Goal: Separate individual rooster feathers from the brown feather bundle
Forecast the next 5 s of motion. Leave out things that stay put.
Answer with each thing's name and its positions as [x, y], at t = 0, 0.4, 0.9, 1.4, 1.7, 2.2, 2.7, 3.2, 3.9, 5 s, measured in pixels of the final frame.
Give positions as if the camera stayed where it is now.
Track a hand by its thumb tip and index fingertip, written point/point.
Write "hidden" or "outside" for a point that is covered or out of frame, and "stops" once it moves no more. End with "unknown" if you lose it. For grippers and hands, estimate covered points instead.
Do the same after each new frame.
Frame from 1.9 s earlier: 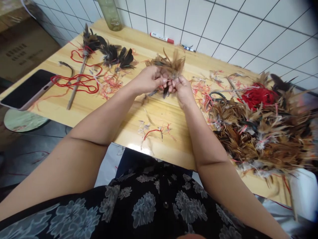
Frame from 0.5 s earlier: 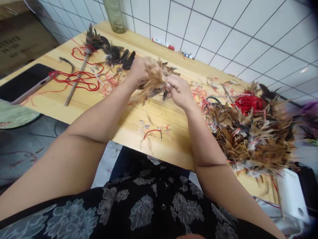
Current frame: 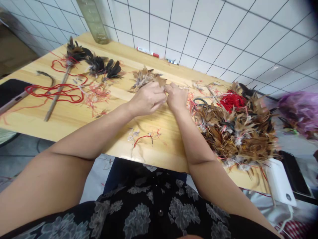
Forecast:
brown feather bundle tied with red string: [160, 85] [141, 88] [159, 93] [163, 71] [163, 76] [159, 79] [158, 81] [156, 87] [156, 87] [156, 92]
right hand: [168, 91]/[164, 92] [148, 93]/[149, 101] [160, 96]/[157, 98] [158, 85]/[164, 90] [157, 92]/[163, 91] [153, 91]/[158, 92] [153, 95]/[157, 94] [150, 94]/[153, 97] [153, 84]/[159, 89] [155, 95]/[154, 97]

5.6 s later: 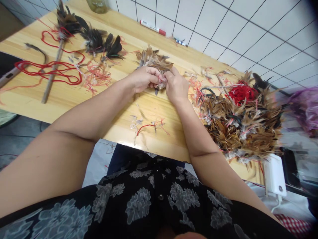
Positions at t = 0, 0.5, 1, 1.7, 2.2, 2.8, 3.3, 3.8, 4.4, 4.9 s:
brown feather bundle tied with red string: [162, 78] [162, 75] [165, 83] [164, 83] [164, 84] [167, 83] [171, 82] [168, 81] [165, 89] [165, 82]
left hand: [163, 84]/[157, 79] [165, 84]/[157, 81] [165, 86]/[159, 80] [164, 83]/[161, 79] [166, 82]/[162, 81] [170, 74]/[160, 77] [172, 70]/[159, 76] unknown
right hand: [163, 78]/[162, 81] [158, 84]/[160, 86] [163, 81]/[161, 80] [160, 79]/[163, 80] [161, 82]/[162, 81] [165, 79]/[166, 80] [166, 70]/[169, 76] [169, 75]/[174, 78] [166, 92]/[168, 93] [171, 84]/[171, 84]

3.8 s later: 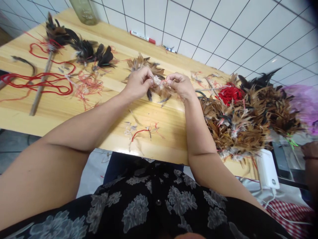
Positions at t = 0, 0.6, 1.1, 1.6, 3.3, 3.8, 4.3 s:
brown feather bundle tied with red string: [160, 86] [157, 94] [158, 88] [135, 56] [136, 40] [262, 92] hidden
right hand: [161, 81]/[165, 83] [159, 97]/[161, 97] [163, 88]/[164, 89] [166, 84]/[168, 85] [163, 89]/[159, 89] unknown

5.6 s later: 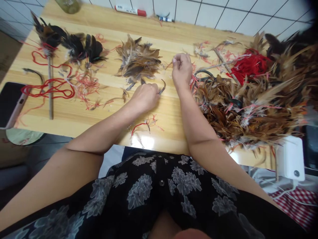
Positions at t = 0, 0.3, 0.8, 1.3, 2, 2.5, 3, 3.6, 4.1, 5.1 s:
small bunch of dark and brown feathers: [168, 66] [165, 65] [145, 64] [145, 67] [153, 63] [153, 67] [149, 71] [160, 58] [158, 60] [150, 66]
left hand: [155, 97]/[156, 98] [152, 81]/[150, 81] [152, 69]/[142, 72] [151, 74]/[141, 75] [146, 88]/[148, 89] [142, 81]/[142, 80] [143, 78]/[147, 78] [133, 71]/[130, 74] [131, 74]/[129, 70] [142, 66]/[136, 67]
right hand: [172, 59]/[170, 63] [164, 56]/[165, 64] [132, 73]/[147, 80] [133, 69]/[147, 80] [144, 61]/[154, 76] [147, 70]/[153, 79] [139, 76]/[150, 83] [154, 54]/[159, 71] [151, 59]/[158, 74] [138, 68]/[150, 80]

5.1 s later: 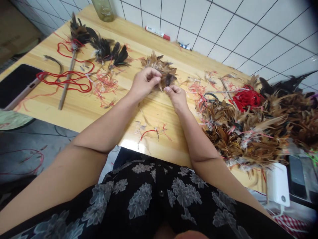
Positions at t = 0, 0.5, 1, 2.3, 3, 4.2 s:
small bunch of dark and brown feathers: [168, 81] [169, 80] [170, 80] [176, 78] [174, 78] [167, 82]
left hand: [160, 79]/[155, 79] [159, 89]/[153, 88] [164, 83]/[158, 84] [154, 84]/[148, 83] [152, 74]/[144, 78] [170, 92]/[158, 88]

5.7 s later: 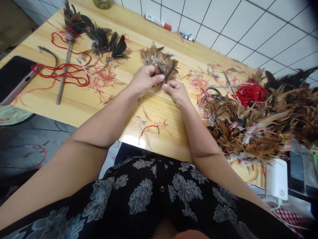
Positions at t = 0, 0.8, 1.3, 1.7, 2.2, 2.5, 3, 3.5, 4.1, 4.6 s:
small bunch of dark and brown feathers: [169, 73] [179, 71] [177, 72] [175, 71] [168, 72] [168, 72] [172, 72] [171, 72] [170, 72] [168, 74]
left hand: [168, 77]/[159, 76] [155, 77]/[154, 78] [155, 86]/[158, 88] [157, 84]/[158, 84] [165, 81]/[157, 80] [165, 79]/[158, 79] [168, 88]/[162, 87] [163, 75]/[155, 74] [163, 82]/[162, 80] [170, 85]/[160, 83]
right hand: [154, 78]/[164, 89] [169, 68]/[172, 82] [167, 71]/[167, 83] [166, 73]/[165, 83] [156, 74]/[167, 89] [156, 75]/[168, 88] [163, 71]/[170, 86] unknown

